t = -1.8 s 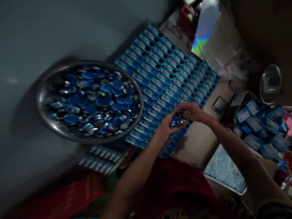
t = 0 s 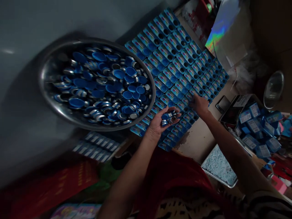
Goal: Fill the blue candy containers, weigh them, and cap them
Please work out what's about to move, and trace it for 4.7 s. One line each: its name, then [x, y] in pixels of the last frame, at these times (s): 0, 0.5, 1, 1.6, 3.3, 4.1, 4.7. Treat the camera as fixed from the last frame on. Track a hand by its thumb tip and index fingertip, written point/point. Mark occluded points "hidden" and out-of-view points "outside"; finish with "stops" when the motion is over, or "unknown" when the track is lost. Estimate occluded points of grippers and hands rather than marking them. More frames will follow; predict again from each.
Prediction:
handful of blue metal caps: [169, 117] [179, 123] [171, 123] [174, 129] [190, 125] [190, 120] [187, 115]
blue metal cap: hidden hidden hidden hidden hidden [201, 114] [209, 108]
left hand: [167, 108]/[173, 109] [179, 113]/[185, 111] [170, 114]/[176, 111] [173, 118]/[181, 115] [194, 117]/[196, 114] [190, 111]/[196, 110] [186, 106]/[192, 105]
right hand: [191, 104]/[192, 101] [183, 115]/[182, 113] [189, 108]/[187, 107] [181, 122]/[180, 115] [197, 119]/[196, 118] [201, 113]/[198, 115] [210, 108]/[209, 106]

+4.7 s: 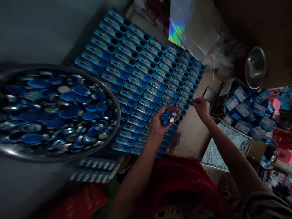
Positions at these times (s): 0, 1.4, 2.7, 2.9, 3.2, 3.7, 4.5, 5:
handful of blue metal caps: [168, 117] [162, 117] [156, 133] [157, 127] [160, 121] [163, 123] [161, 122] [169, 129]
blue metal cap: hidden [185, 130] [189, 116] [184, 112] [184, 110] hidden hidden hidden
left hand: [164, 108]/[171, 105] [158, 107]/[165, 105] [149, 123]/[158, 119] [150, 117]/[159, 114] [153, 112]/[161, 108] [156, 115]/[162, 111] [156, 114]/[163, 111] [168, 120]/[171, 121]
right hand: [192, 103]/[191, 101] [188, 107]/[186, 106] [190, 116]/[186, 113] [187, 112]/[184, 110] [185, 111]/[187, 108] [171, 126]/[170, 124] [182, 115]/[182, 112] [172, 127]/[169, 128]

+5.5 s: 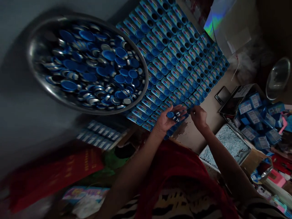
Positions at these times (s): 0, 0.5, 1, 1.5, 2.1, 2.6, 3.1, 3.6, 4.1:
handful of blue metal caps: [174, 116] [172, 112] [180, 110] [184, 96] [197, 88] [192, 84] [188, 78] [192, 79] [190, 78]
blue metal cap: hidden hidden hidden hidden hidden [213, 94] [217, 85] [220, 81] [218, 83]
left hand: [172, 106]/[180, 105] [169, 103]/[177, 101] [180, 104]/[185, 100] [183, 90]/[188, 87] [198, 82]/[205, 80] [192, 77]/[197, 76] [189, 71]/[191, 70] [192, 71]/[198, 69] [190, 71]/[196, 69]
right hand: [192, 111]/[191, 112] [189, 110]/[191, 102] [187, 112]/[187, 109] [187, 104]/[188, 102] [204, 96]/[202, 93] [214, 93]/[215, 94] [218, 86]/[217, 84] stops

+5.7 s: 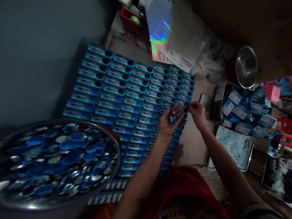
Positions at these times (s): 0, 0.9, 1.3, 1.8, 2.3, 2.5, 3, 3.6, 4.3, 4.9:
handful of blue metal caps: [172, 117] [157, 129] [157, 129] [159, 124] [165, 122] [165, 122] [159, 119] [157, 114] [159, 115] [152, 113]
left hand: [168, 109]/[175, 104] [153, 119]/[160, 116] [152, 121]/[159, 117] [155, 114]/[163, 109] [161, 112]/[168, 108] [164, 113]/[169, 107] [155, 107]/[164, 103] [147, 101]/[159, 95] [152, 107]/[155, 102] [148, 107]/[148, 104]
right hand: [187, 107]/[187, 105] [192, 111]/[193, 109] [197, 111]/[196, 109] [188, 110]/[187, 110] [186, 108]/[187, 107] [173, 115]/[170, 115] [183, 95]/[181, 94] [174, 94]/[174, 91] [164, 115]/[162, 114] [178, 101]/[177, 100]

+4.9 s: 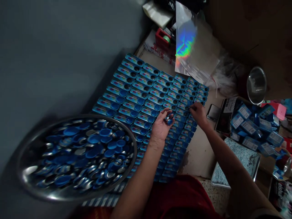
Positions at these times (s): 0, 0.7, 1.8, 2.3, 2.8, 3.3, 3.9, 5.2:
handful of blue metal caps: [169, 118] [171, 117] [172, 117] [175, 120] [165, 115] [162, 117] hidden [166, 116]
left hand: [166, 111]/[167, 109] [166, 115]/[168, 110] [172, 117]/[169, 113] [176, 117]/[173, 114] [168, 111]/[165, 113] [162, 113]/[163, 114] [164, 111]/[162, 115] [155, 109]/[166, 109]
right hand: [192, 109]/[190, 108] [183, 111]/[183, 110] [187, 112]/[188, 108] [179, 122]/[177, 123] [181, 95]/[179, 95] [181, 93]/[180, 92] [180, 96]/[181, 92] [172, 105]/[172, 104]

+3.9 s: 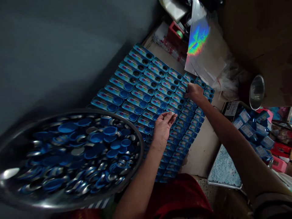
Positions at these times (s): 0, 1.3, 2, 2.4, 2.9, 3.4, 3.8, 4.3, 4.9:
handful of blue metal caps: hidden [173, 117] [150, 154] hidden hidden hidden hidden hidden hidden
handful of blue metal caps: hidden hidden hidden hidden [96, 141] [117, 149] [169, 129] [167, 121] [165, 121]
blue metal cap: hidden hidden hidden hidden hidden hidden [180, 115] [174, 85] hidden
left hand: [173, 112]/[170, 115] [163, 109]/[173, 110] [159, 142]/[157, 139] [130, 135]/[120, 127] [106, 134]/[104, 137] [123, 132]/[126, 135] [174, 111]/[174, 117] [164, 104]/[167, 108] [165, 104]/[167, 108]
right hand: [186, 97]/[187, 93] [179, 105]/[179, 105] [182, 105]/[182, 104] [182, 105]/[185, 104] [183, 108]/[185, 106] unknown

